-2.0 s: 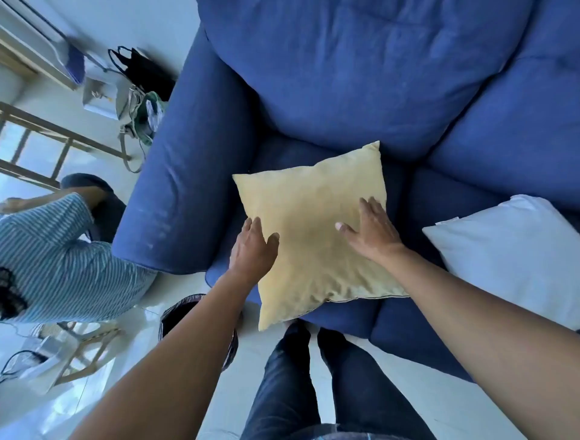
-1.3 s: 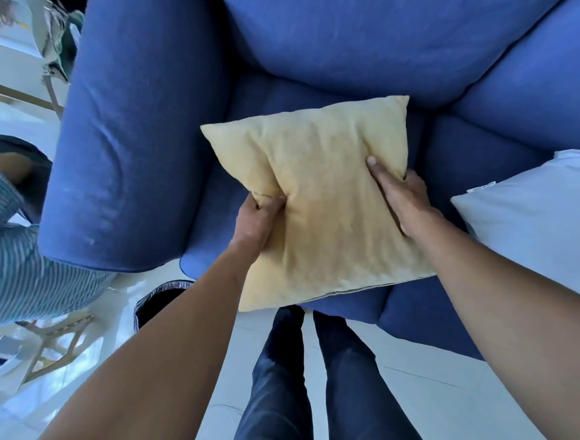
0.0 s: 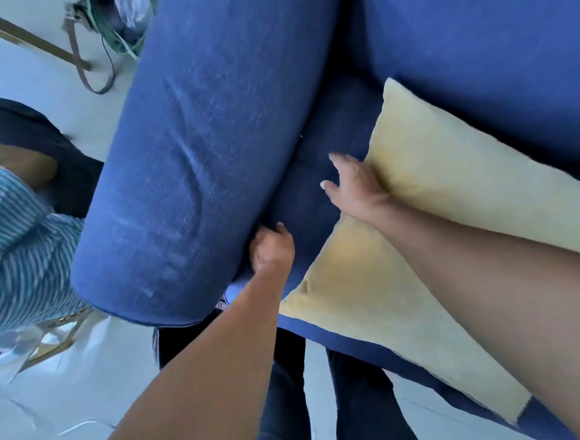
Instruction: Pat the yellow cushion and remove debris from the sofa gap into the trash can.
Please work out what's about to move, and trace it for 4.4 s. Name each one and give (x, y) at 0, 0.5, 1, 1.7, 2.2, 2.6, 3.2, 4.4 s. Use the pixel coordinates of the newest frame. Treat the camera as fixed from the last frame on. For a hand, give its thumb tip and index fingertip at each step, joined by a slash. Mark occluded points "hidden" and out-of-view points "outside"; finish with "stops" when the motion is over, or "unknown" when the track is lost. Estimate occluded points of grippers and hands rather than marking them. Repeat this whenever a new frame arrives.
crumpled white paper scrap: hidden (265, 210) (266, 207) (266, 208) (250, 275) (190, 389) (173, 411) hidden
crumpled white paper scrap: hidden hidden hidden (294, 140) (289, 256) (214, 376) (186, 390) hidden
left hand: (276, 223)/(264, 230) (268, 201)/(258, 223) (262, 206)/(260, 222) (262, 206)/(265, 210) (252, 277)/(256, 272) (187, 389)/(191, 385) (184, 425)/(187, 427) (378, 309)/(369, 278)
right hand: (323, 180)/(332, 154) (292, 150)/(303, 114) (287, 148)/(294, 130) (288, 149)/(294, 142) (288, 258)/(288, 266) (218, 376)/(216, 383) (189, 387)/(188, 390) (502, 329)/(498, 303)

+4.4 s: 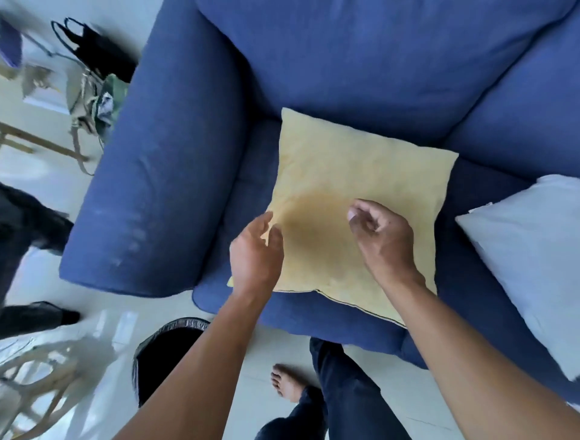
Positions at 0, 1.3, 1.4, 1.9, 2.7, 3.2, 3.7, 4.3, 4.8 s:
yellow cushion: (349, 209) (317, 258) (325, 259) stops
twisted white paper scrap: hidden hidden hidden hidden hidden hidden hidden (297, 112) (203, 285)
crumpled white paper scrap: hidden (377, 133) (377, 133) (377, 133) hidden hidden (369, 140) (374, 97) (286, 250)
left hand: (274, 223)/(269, 210) (275, 168)/(257, 149) (291, 139)/(281, 121) (316, 137)/(283, 124) (315, 125)/(301, 120) unknown
right hand: (351, 214)/(351, 204) (377, 175)/(412, 175) (383, 146)/(411, 136) (360, 142)/(392, 142) (362, 136)/(372, 141) unknown

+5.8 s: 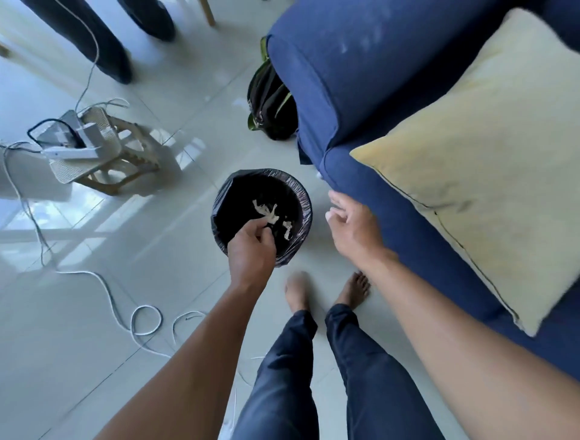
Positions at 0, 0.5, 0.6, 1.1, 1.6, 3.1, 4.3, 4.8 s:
small white paper wad: hidden hidden hidden hidden hidden hidden outside (411, 190)
left hand: (264, 230)/(266, 223) outside outside outside (573, 230)/outside (556, 222)/(574, 208) outside (483, 200)/(479, 193)
right hand: (330, 214)/(326, 195) outside outside outside (543, 278)/(552, 256) (546, 268)/(527, 266) outside outside

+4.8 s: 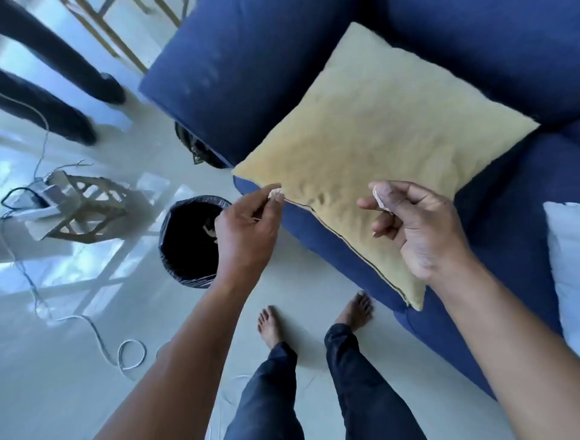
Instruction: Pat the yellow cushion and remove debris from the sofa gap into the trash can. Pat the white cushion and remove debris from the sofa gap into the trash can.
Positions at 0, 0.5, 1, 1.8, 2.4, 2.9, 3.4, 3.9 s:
white cushion: (565, 263) (565, 263) (565, 263) (565, 263) (565, 263) (565, 263) (568, 300) (522, 333)
small white paper wad: (276, 193) (179, 252) (179, 252) hidden hidden hidden hidden hidden
crumpled white paper scrap: (380, 198) (190, 234) hidden hidden hidden hidden hidden hidden
left hand: (277, 193)/(280, 188) (158, 277)/(159, 276) (135, 288)/(140, 279) (511, 319)/(511, 284) outside outside outside outside
right hand: (379, 189)/(372, 192) (186, 232)/(186, 235) (173, 236)/(172, 228) outside outside outside outside outside

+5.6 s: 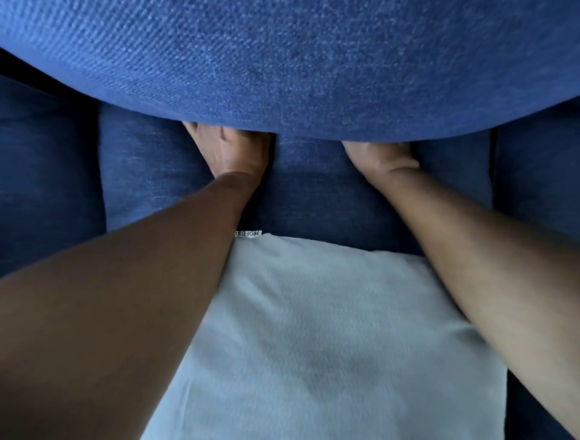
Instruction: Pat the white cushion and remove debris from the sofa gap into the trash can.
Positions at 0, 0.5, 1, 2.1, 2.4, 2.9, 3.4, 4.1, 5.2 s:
small white paper wad: hidden hidden (29, 196) outside outside outside hidden hidden hidden
crumpled white paper scrap: hidden (365, 151) (390, 315) hidden outside outside hidden hidden hidden

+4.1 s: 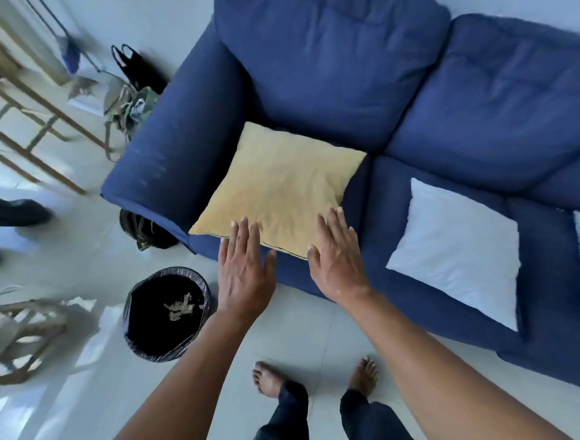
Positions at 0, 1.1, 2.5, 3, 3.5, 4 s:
left hand: (276, 249)/(257, 221) outside (514, 259)/(507, 226) (504, 247)/(502, 230) (505, 242)/(498, 237) (533, 242)/(535, 247)
right hand: (318, 247)/(327, 219) outside (517, 282)/(506, 281) (513, 278)/(503, 283) (506, 280)/(503, 284) (521, 281)/(516, 282)

